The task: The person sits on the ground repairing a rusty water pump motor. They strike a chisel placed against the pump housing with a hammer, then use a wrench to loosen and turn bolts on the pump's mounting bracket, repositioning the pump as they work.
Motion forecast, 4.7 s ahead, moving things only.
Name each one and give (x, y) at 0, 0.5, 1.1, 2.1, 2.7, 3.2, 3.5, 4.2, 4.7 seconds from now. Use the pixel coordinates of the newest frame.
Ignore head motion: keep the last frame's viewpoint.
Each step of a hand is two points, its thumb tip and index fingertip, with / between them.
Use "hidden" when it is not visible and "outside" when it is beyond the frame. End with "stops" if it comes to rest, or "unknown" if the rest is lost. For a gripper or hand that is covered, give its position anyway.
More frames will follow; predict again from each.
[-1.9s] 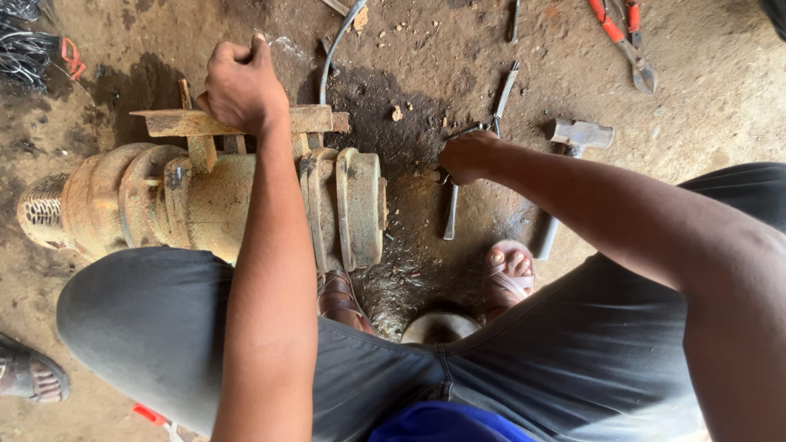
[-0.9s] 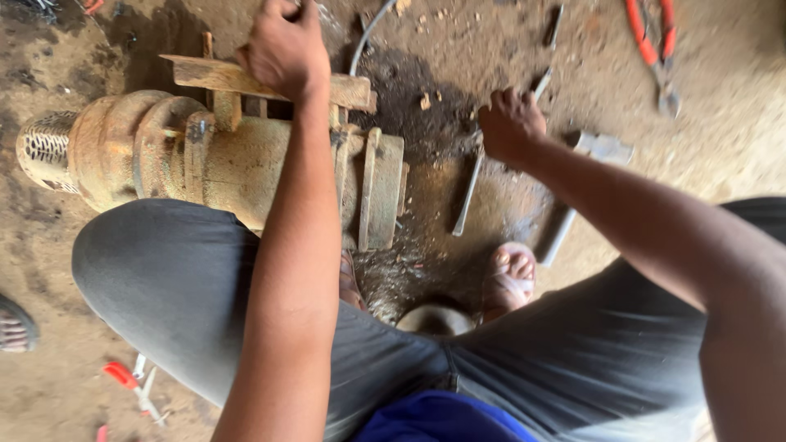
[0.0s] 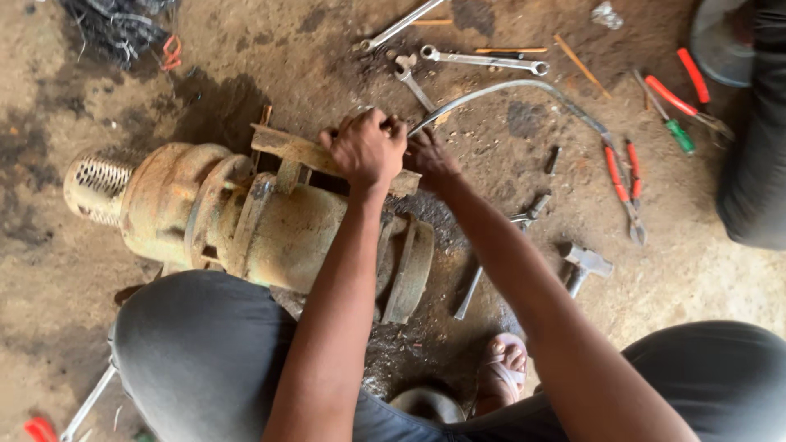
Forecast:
rusty green water pump: (260, 223) (262, 225) (265, 224) (280, 212) (285, 213) (289, 217) (284, 206) (249, 185) (243, 169)
grey power cable: (528, 82) (538, 93) (551, 230) (528, 177) stops
left hand: (400, 120)/(384, 129) (402, 122)/(385, 129) (396, 120)/(389, 115) (247, 294)/(261, 289) (273, 327)/(304, 284) (289, 327)/(319, 293) (277, 312)/(298, 283) (203, 240)/(232, 210) (259, 205)/(255, 209)
right hand: (420, 172)/(386, 153) (411, 161)/(383, 145) (419, 171)/(417, 175) (434, 237)/(409, 229) (436, 246)/(401, 249) (439, 246)/(409, 245) (446, 255)/(413, 255) (414, 184)/(374, 198) (365, 182)/(365, 173)

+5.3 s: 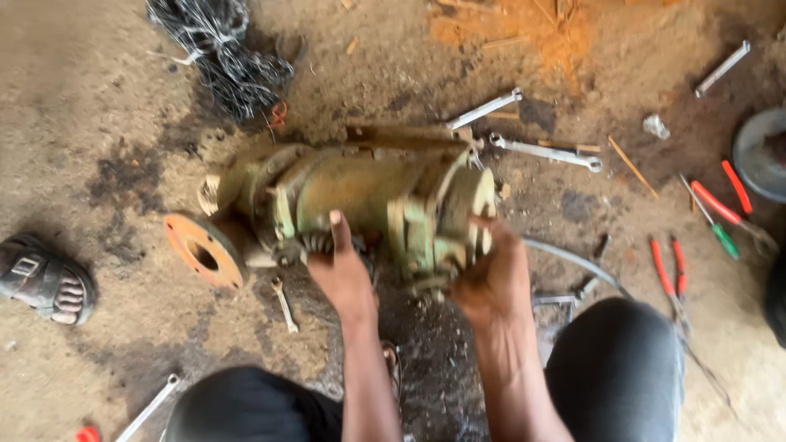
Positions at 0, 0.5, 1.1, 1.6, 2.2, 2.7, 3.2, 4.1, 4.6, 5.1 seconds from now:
rusty green water pump: (338, 206) (333, 201) (329, 196) (329, 182) (351, 178) (379, 146) (449, 130) (438, 135) (433, 150) (443, 151)
grey power cable: (577, 259) (581, 263) (442, 308) (462, 365) (476, 368) hidden hidden (407, 278) (417, 304) (425, 328)
left hand: (337, 211)/(340, 233) (363, 178)/(367, 196) (358, 161)/(363, 182) (364, 123)/(366, 131) (383, 111)/(384, 122) (456, 104)/(440, 112) (538, 125)/(504, 126) (413, 151)/(410, 138) (376, 54)/(342, 13) outside
right hand: (478, 228)/(472, 218) (495, 247)/(484, 256) (403, 355)/(399, 314) (431, 394)/(448, 369) (447, 399)/(465, 374) unknown

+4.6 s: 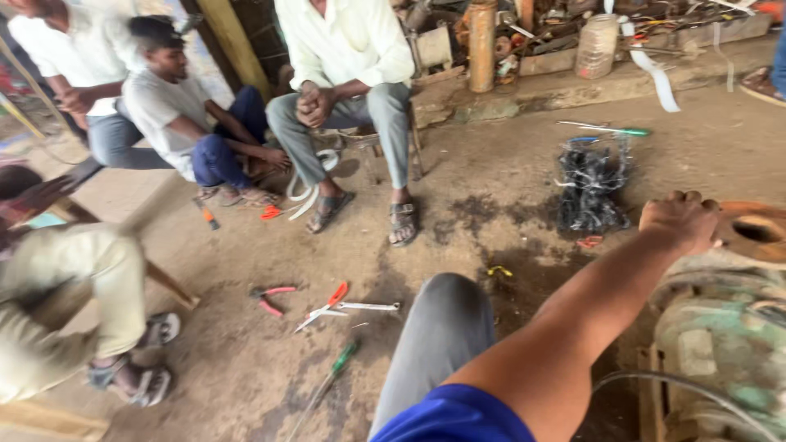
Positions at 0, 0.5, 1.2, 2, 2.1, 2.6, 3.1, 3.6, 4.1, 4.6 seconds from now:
rusty green water pump: (725, 338) (736, 354) (739, 380) (642, 338) (641, 339) (613, 335) (615, 332) (610, 317) stops
grey power cable: (593, 431) outside outside outside outside outside outside outside outside outside
left hand: (726, 239)/(716, 204) (778, 207)/(781, 207) unknown

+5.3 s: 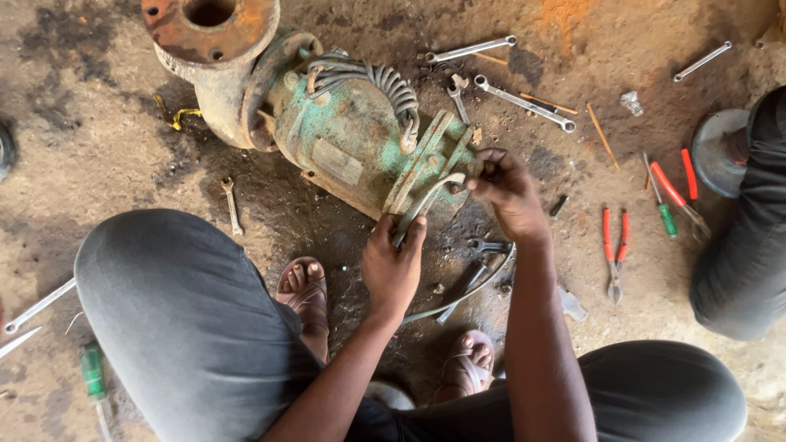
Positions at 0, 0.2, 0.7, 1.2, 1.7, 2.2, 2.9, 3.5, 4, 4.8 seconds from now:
steel chisel: (461, 295) (461, 295) (461, 295) (461, 295) (461, 295) (472, 277) (621, 161) (557, 181) (545, 180) (512, 175)
left hand: (419, 220)/(414, 237) (418, 219)/(408, 234) (417, 214)/(399, 214) (417, 217)/(398, 214) (413, 216)/(394, 214) (416, 211)/(394, 207) (424, 213)/(414, 199) (427, 217)/(415, 201) (429, 216)/(415, 198) (432, 216)/(411, 194)
right hand: (472, 187)/(480, 163) (472, 185)/(473, 159) (513, 203)/(508, 191) (519, 270)/(517, 274) (474, 249)/(493, 264) (491, 243)/(509, 259) (640, 146)/(651, 134) (569, 161)/(618, 163) (537, 162)/(560, 166) (515, 158)/(533, 153)

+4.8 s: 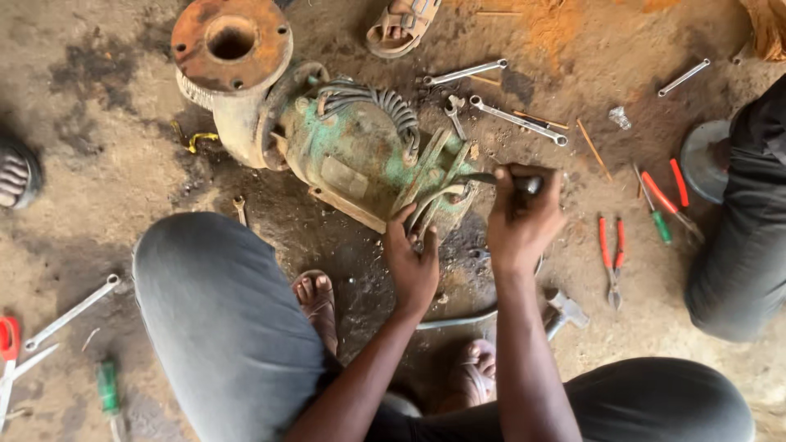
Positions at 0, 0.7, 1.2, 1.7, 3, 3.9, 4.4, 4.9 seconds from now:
grey power cable: (436, 324) (439, 324) (434, 325) (420, 303) (419, 300) (417, 301) (417, 300) (407, 304)
steel chisel: (504, 180) (520, 176) (510, 187) (502, 189) (518, 195) (537, 197) (488, 192) (545, 182)
left hand: (434, 227)/(414, 206) (431, 226)/(411, 206) (430, 227)/(413, 206) (421, 182)/(416, 172) (424, 183)/(415, 171) (424, 182)/(413, 173) (421, 184)/(411, 173) (410, 186)/(402, 177)
right hand: (510, 169)/(525, 164) (511, 169)/(527, 162) (500, 170)/(515, 165) (503, 182)/(520, 179) (507, 192)/(523, 191) (522, 185)/(541, 181) (495, 188)/(514, 177) (527, 177)/(536, 167)

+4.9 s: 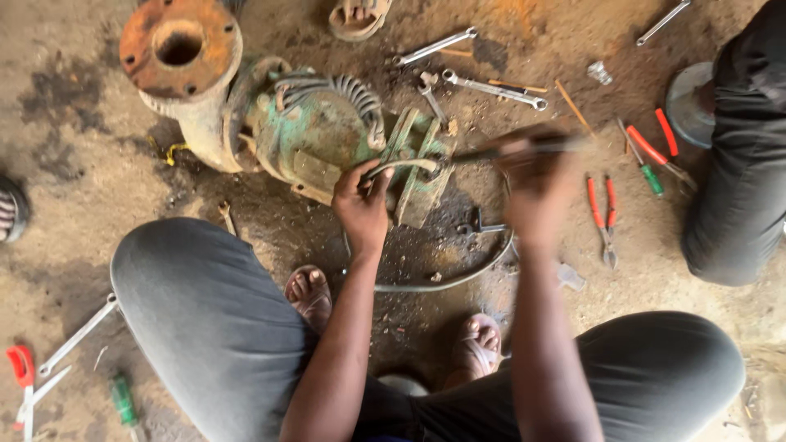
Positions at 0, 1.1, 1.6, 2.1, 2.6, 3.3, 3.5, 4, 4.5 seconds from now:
grey power cable: (399, 289) (396, 277) (395, 278) (398, 280) (404, 280) (362, 275) (361, 275) (362, 275) (428, 279)
steel chisel: (516, 150) (523, 146) (485, 159) (488, 180) (507, 180) (519, 186) (519, 184) (491, 196) (553, 127)
left hand: (388, 171)/(379, 163) (382, 152)/(336, 139) (381, 157)/(339, 146) (389, 155)/(357, 148) (408, 150)/(372, 144) (415, 152)/(384, 147) (414, 149)/(386, 144) (416, 154)/(387, 149) (422, 176)/(402, 169)
right hand: (499, 147)/(506, 136) (487, 151)/(495, 142) (472, 158)/(484, 147) (449, 175)/(455, 168) (470, 170)/(480, 165) (479, 175)/(482, 169) (482, 175)/(485, 167) (472, 178)/(473, 173) (522, 135)/(529, 127)

